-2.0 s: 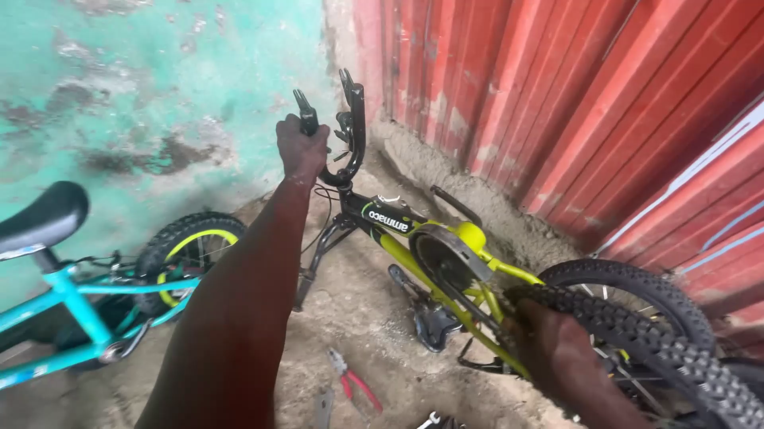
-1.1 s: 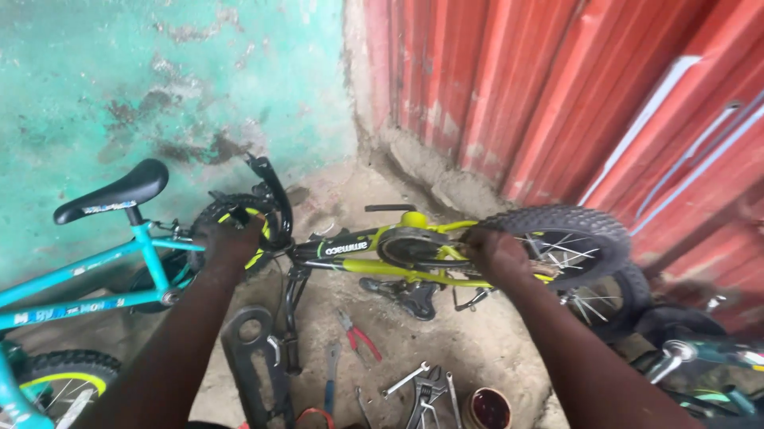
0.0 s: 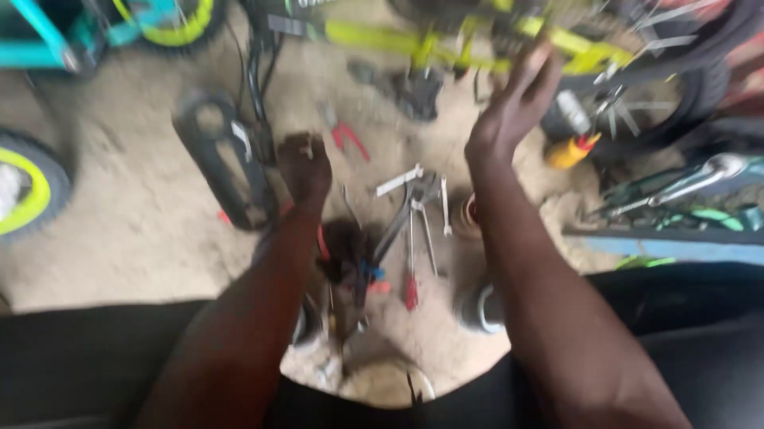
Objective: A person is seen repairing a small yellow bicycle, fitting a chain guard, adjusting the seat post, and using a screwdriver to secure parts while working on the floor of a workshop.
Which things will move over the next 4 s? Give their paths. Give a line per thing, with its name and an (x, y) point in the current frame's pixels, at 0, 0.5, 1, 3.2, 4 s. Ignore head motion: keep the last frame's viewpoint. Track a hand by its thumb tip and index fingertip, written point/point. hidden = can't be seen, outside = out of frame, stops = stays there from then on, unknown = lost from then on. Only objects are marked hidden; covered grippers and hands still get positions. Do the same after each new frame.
black chain guard: (224, 157) (205, 175) (252, 185) (346, 145) (350, 124)
left hand: (321, 142)/(315, 135) (216, 223)/(189, 237) (296, 206)/(291, 214) (359, 223)/(362, 217) (391, 163)/(386, 148)
right hand: (532, 62)/(538, 39) (239, 212)/(251, 190) (312, 181)/(331, 188) (441, 308)/(451, 300) (397, 222)/(407, 194)

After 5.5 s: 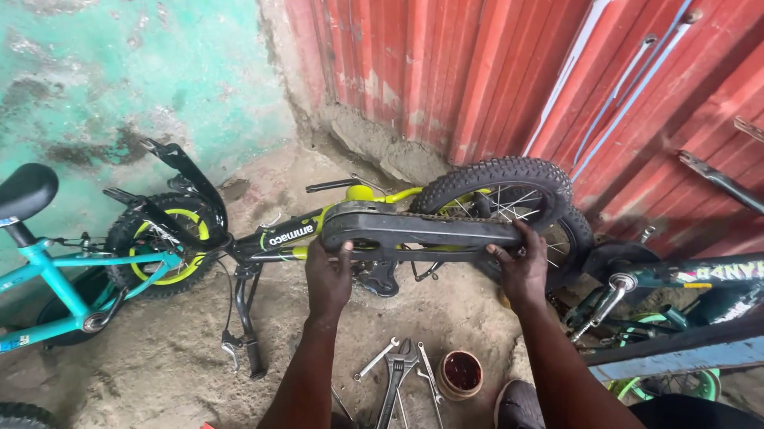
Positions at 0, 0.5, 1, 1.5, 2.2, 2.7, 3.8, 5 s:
small yellow and black bicycle: (358, 232) (358, 232) (358, 232) (358, 232) (358, 232) (358, 232) (360, 229) (317, 261)
black chain guard: (418, 235) (431, 227) (459, 241) (454, 227) (426, 229) (417, 231) (413, 230) (369, 253)
left hand: (354, 242)/(335, 234) (375, 230)/(346, 201) (404, 233)/(387, 199) (416, 228)/(393, 203) (369, 222)/(347, 207) (346, 218)/(334, 199) (358, 228)/(337, 199) (309, 278)/(280, 228)
right hand: (488, 244)/(515, 219) (511, 234)/(534, 218) (518, 247)/(539, 244) (529, 232)/(543, 232) (486, 214)/(516, 211) (485, 227)/(516, 227) (499, 216)/(513, 225) (457, 223)/(469, 226)

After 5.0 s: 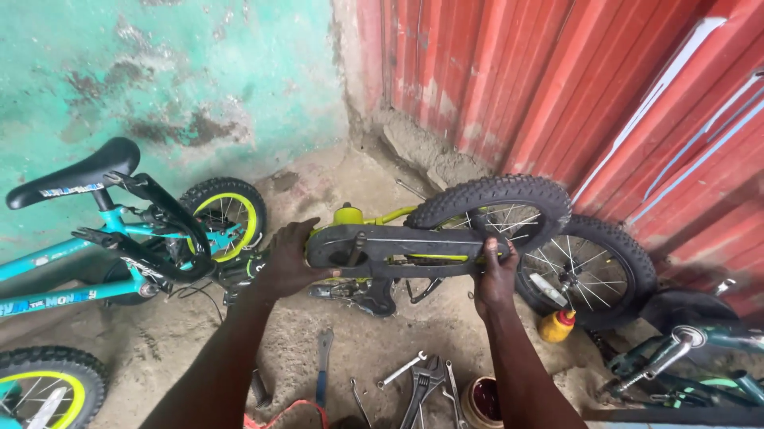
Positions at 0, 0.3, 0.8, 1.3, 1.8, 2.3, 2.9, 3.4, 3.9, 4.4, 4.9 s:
small yellow and black bicycle: (349, 254) (348, 245) (343, 248) (342, 245) (340, 241) (339, 241) (335, 246) (338, 246) stops
black chain guard: (400, 251) (406, 243) (405, 244) (400, 241) (399, 232) (397, 231) (387, 234) (388, 236) (387, 232) (392, 245) (392, 245)
left hand: (340, 269)/(318, 218) (341, 244)/(327, 217) (332, 229)/(328, 217) (329, 226)/(327, 214) (329, 228)/(322, 208) (333, 230)/(321, 207) (419, 261)/(416, 249) (426, 262)/(415, 248) (425, 262)/(405, 246) (358, 310)/(359, 306) (379, 384)/(376, 385)
right hand: (492, 233)/(504, 236) (489, 235)/(505, 232) (490, 243)/(494, 235) (469, 261)/(472, 252) (468, 253)/(466, 246) (459, 255)/(459, 245) (447, 264)/(453, 248) (446, 261)/(453, 245) (454, 259)/(457, 250) (472, 296)/(469, 293) (432, 365)/(432, 373)

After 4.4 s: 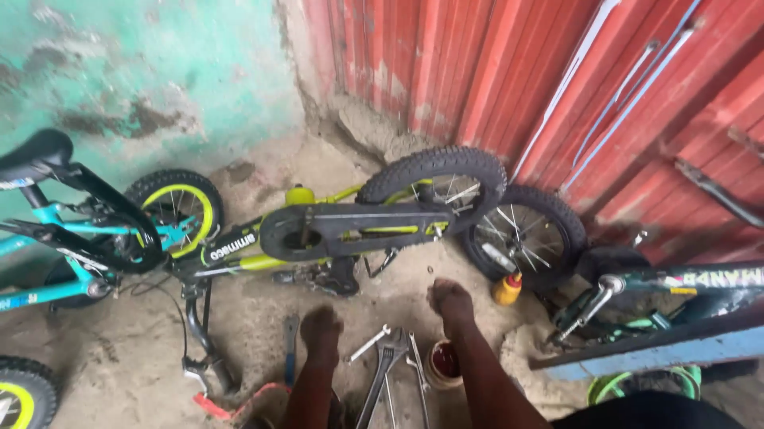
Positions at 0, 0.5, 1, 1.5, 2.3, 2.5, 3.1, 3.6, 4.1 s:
red-handled screwdriver: hidden hidden (360, 422) (360, 422) (360, 422) (360, 422) (394, 413) (350, 408) (377, 403)
left hand: (330, 306)/(331, 303) (356, 376)/(353, 377) outside (369, 411)/(372, 417) (344, 297)/(345, 291) (361, 348)/(362, 348) (374, 380)/(372, 383) (392, 308)/(399, 308) (376, 264)/(379, 263)
right hand: (439, 283)/(435, 281) (406, 352)/(407, 360) (390, 421)/(390, 414) (391, 411)/(390, 408) (400, 424)/(413, 409) (409, 409)/(423, 389) outside/(418, 416) (405, 333)/(406, 326) (404, 354)/(403, 336)

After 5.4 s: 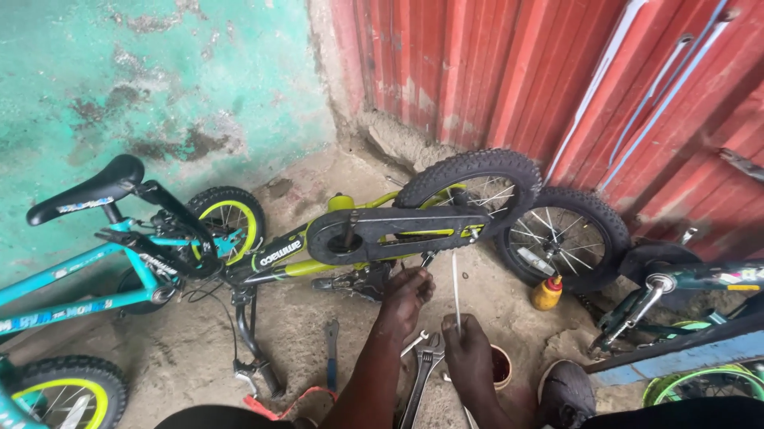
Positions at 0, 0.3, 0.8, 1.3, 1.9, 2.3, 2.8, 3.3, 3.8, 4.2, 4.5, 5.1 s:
red-handled screwdriver: (457, 307) (460, 289) (452, 292) (419, 288) (391, 262) (348, 209) (349, 206) (359, 202) (364, 204) (487, 222) (523, 216) (515, 229)
left hand: (424, 277)/(425, 274) (421, 301)/(427, 304) (340, 272)/(336, 260) (336, 267)/(335, 256) (331, 265)/(313, 244) (328, 269)/(314, 254) (326, 268)/(305, 257) (318, 240)/(314, 222) (319, 243)/(314, 233) (366, 258)/(367, 258) (398, 244)/(397, 246) (398, 235)/(392, 239)
right hand: (447, 324)/(445, 327) (425, 312)/(426, 301) (427, 313)/(425, 306) (420, 316)/(417, 312) (415, 281)/(411, 283) (389, 243)/(388, 227) (390, 244)/(390, 226) (388, 246)/(391, 228) (385, 247)/(390, 225) (469, 244)/(468, 242) (490, 239)/(489, 239) (468, 261)/(471, 262)

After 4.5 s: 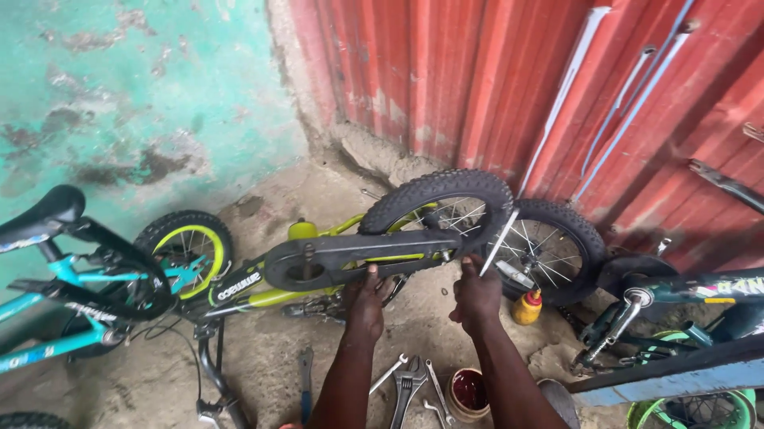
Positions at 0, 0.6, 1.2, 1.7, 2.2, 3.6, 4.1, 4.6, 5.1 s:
red-handled screwdriver: (492, 255) (472, 279) (462, 275) (469, 285) (484, 295) (454, 325) (457, 330) (465, 327) (469, 327)
left hand: (374, 268)/(373, 270) (373, 259)/(367, 263) (422, 289)/(426, 280) (441, 289)/(442, 282) (405, 275)/(404, 276) (407, 265)/(413, 263) (423, 262)/(430, 264) (429, 262)/(434, 260) (432, 262)/(435, 261)
right hand: (469, 260)/(469, 258) (448, 282)/(452, 282) (440, 286)/(438, 283) (455, 293)/(444, 293) (487, 305)/(472, 300) (479, 362)/(475, 346) (471, 363)/(474, 346) (474, 360)/(475, 343) (480, 360)/(482, 344)

